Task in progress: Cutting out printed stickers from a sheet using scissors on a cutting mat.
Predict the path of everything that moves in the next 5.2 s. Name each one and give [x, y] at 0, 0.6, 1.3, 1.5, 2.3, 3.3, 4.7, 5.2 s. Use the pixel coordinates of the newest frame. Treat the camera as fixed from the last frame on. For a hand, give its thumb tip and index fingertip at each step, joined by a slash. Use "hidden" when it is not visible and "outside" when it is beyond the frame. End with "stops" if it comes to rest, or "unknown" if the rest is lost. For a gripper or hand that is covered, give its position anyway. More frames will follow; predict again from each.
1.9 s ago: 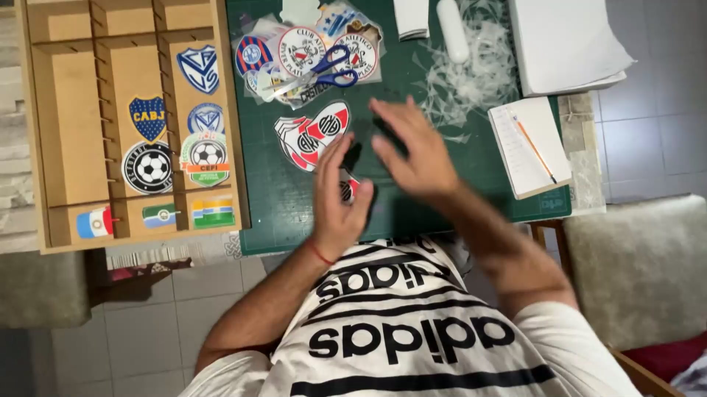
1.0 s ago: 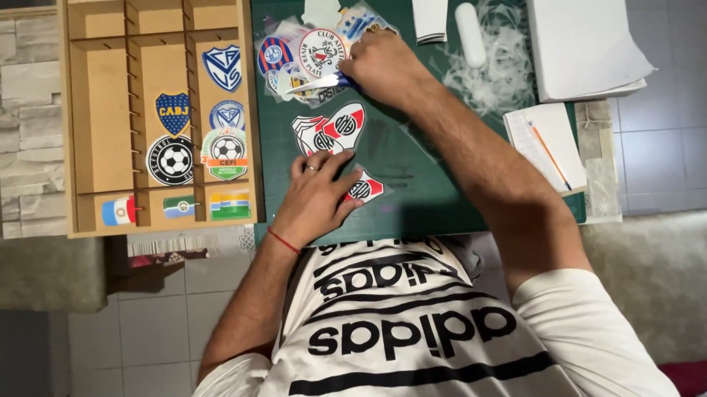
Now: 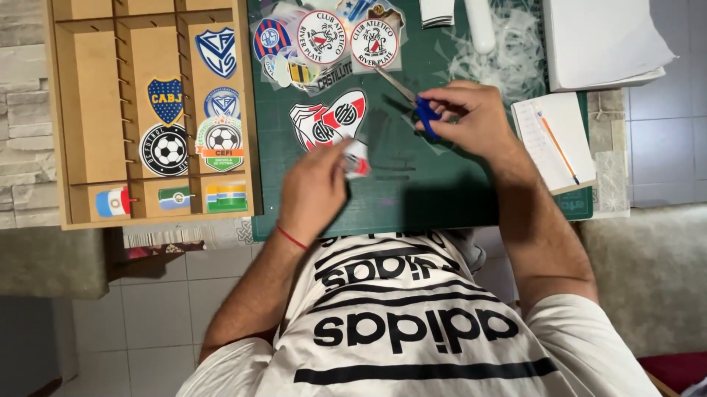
blue-handled scissors: [415, 101] [417, 104] [425, 88] [424, 99] [413, 165] [420, 158] [413, 160] [413, 159]
red and white shield sticker: [346, 112] [352, 102] [378, 85] [376, 87] [370, 88] [388, 94] [380, 91] [381, 91]
red and white shield sticker: [355, 159] [335, 153] [308, 144] stops
left hand: [343, 166]/[353, 143] [356, 121]/[337, 96] [391, 94]/[370, 65] [386, 89]/[369, 76] [382, 93]/[367, 78] [398, 107]/[388, 94] [385, 100]/[382, 91] [387, 100]/[383, 90]
right hand: [415, 126]/[420, 93] [413, 127]/[421, 94] [422, 123]/[430, 86] [419, 132]/[426, 95] [408, 199]/[407, 170] [411, 187]/[416, 160] stops

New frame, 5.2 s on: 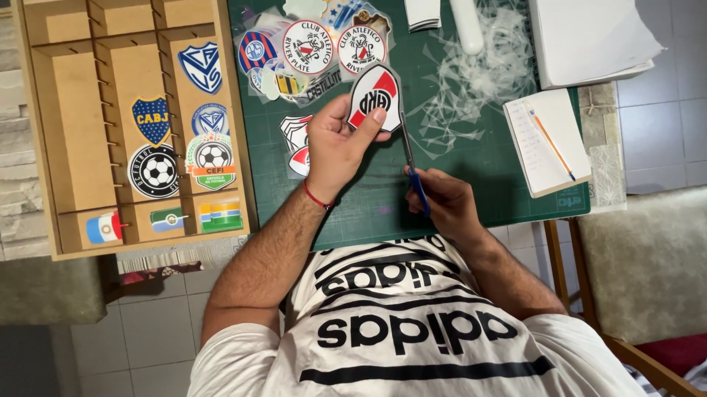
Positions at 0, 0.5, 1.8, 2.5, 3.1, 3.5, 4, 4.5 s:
red and white shield sticker: [374, 100] [382, 104] [393, 111] [394, 112] [397, 117] stops
left hand: [380, 109]/[376, 99] [388, 115]/[383, 105] [402, 125]/[398, 116] [403, 127]/[399, 117] [406, 132]/[402, 122] [407, 132]/[403, 123] [408, 135]/[406, 122] [407, 135]/[402, 114]

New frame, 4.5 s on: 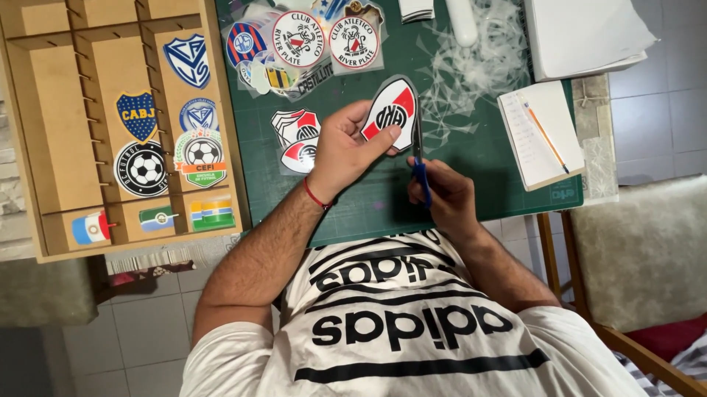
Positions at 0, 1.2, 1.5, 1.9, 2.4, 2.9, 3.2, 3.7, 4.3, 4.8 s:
red and white shield sticker: [390, 115] [390, 131] [389, 133] [399, 146] [396, 145] [390, 147] [387, 146] [385, 125] [384, 108] [382, 105]
left hand: [402, 129]/[396, 108] [396, 120]/[397, 121] [394, 122]/[394, 123] [404, 134]/[406, 134] [404, 135]/[406, 134] [397, 137]/[401, 135] [396, 137]/[400, 134] [397, 144]/[385, 116] [388, 117]/[373, 120] [383, 115]/[376, 108]
right hand: [410, 186]/[412, 160] [414, 194]/[415, 167] [418, 196]/[419, 169] [423, 192]/[423, 164] stops

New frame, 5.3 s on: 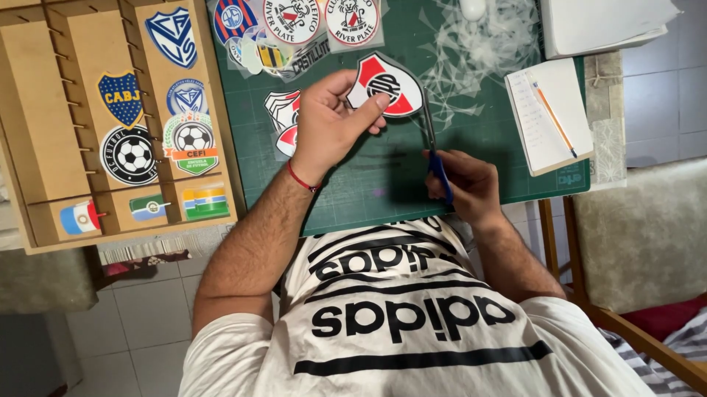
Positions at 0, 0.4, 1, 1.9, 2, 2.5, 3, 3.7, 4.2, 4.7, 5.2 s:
red and white shield sticker: [386, 87] [395, 106] [391, 103] [384, 115] [390, 120] [388, 122] [389, 124] [393, 134] [398, 139] stops
left hand: [388, 98]/[382, 92] [387, 115]/[387, 98] [389, 111]/[390, 90] [390, 103]/[391, 107] [394, 106]/[396, 110] [398, 113]/[400, 114] [399, 115]/[399, 116] [403, 125]/[402, 124] [407, 129]/[405, 135] stops

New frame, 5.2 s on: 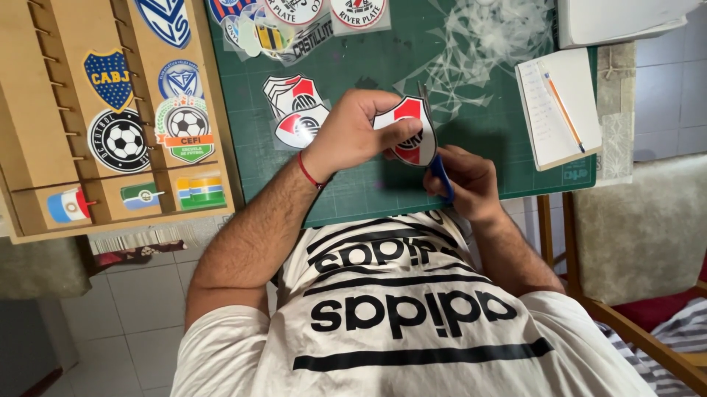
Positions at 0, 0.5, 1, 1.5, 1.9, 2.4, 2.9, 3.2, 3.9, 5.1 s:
blue-handled scissors: [435, 152] [438, 159] [475, 117] [488, 109] [398, 158] [413, 123] [457, 72] [451, 92] [464, 116] [440, 159]
red and white shield sticker: [407, 131] [412, 129] [420, 108] [374, 175] [332, 170] [332, 176] [362, 157] [363, 119] [366, 88] [366, 88]
red and white shield sticker: [300, 128] [300, 128] [300, 128] [300, 128] [300, 128] [300, 128] [300, 128] [300, 128] hidden [316, 145]
left hand: [420, 121]/[415, 131] [427, 122]/[422, 129] [413, 117]/[418, 94] [363, 178]/[376, 150] [323, 174]/[325, 138] [322, 181]/[319, 145] [356, 159]/[353, 130] [356, 124]/[356, 93] [353, 89]/[334, 56] [323, 149]/[294, 104]
right hand: [429, 182]/[424, 154] [424, 177]/[423, 152] [455, 152]/[462, 121] [466, 147]/[488, 111] [412, 184]/[405, 144] [440, 160]/[423, 104] [467, 112]/[472, 51] [462, 135]/[466, 69] [464, 141]/[483, 98] [445, 187]/[449, 140]

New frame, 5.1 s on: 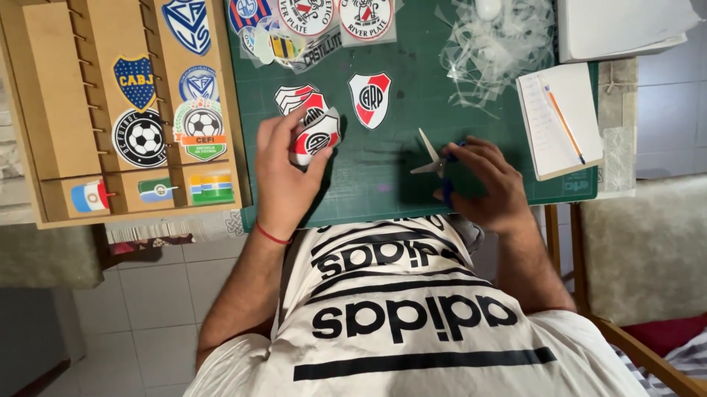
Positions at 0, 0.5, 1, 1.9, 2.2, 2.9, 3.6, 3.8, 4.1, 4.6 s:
blue-handled scissors: [440, 164] [425, 186] [414, 185] [414, 185] [413, 186] [420, 186] [448, 177] [461, 171] [458, 175] [437, 188]
red and white shield sticker: [316, 139] [350, 129] [362, 131] [368, 137] [368, 137] [384, 140] [430, 120] [440, 109] [423, 116] [389, 121]
left hand: [328, 151]/[302, 108] [362, 140]/[340, 134] [375, 136]/[357, 143] [379, 140]/[362, 149] [380, 140]/[363, 149] [392, 146]/[374, 152] [432, 134]/[414, 133] [444, 127]/[428, 122] [423, 142]/[390, 109] [393, 151]/[363, 98]
right hand: [444, 192]/[449, 147] [420, 225]/[416, 183] [410, 223]/[405, 189] [409, 216]/[409, 184] [408, 216]/[409, 184] [412, 214]/[413, 184] [432, 205]/[434, 176] [441, 200]/[446, 169] [447, 207]/[443, 172] [442, 225]/[434, 190]

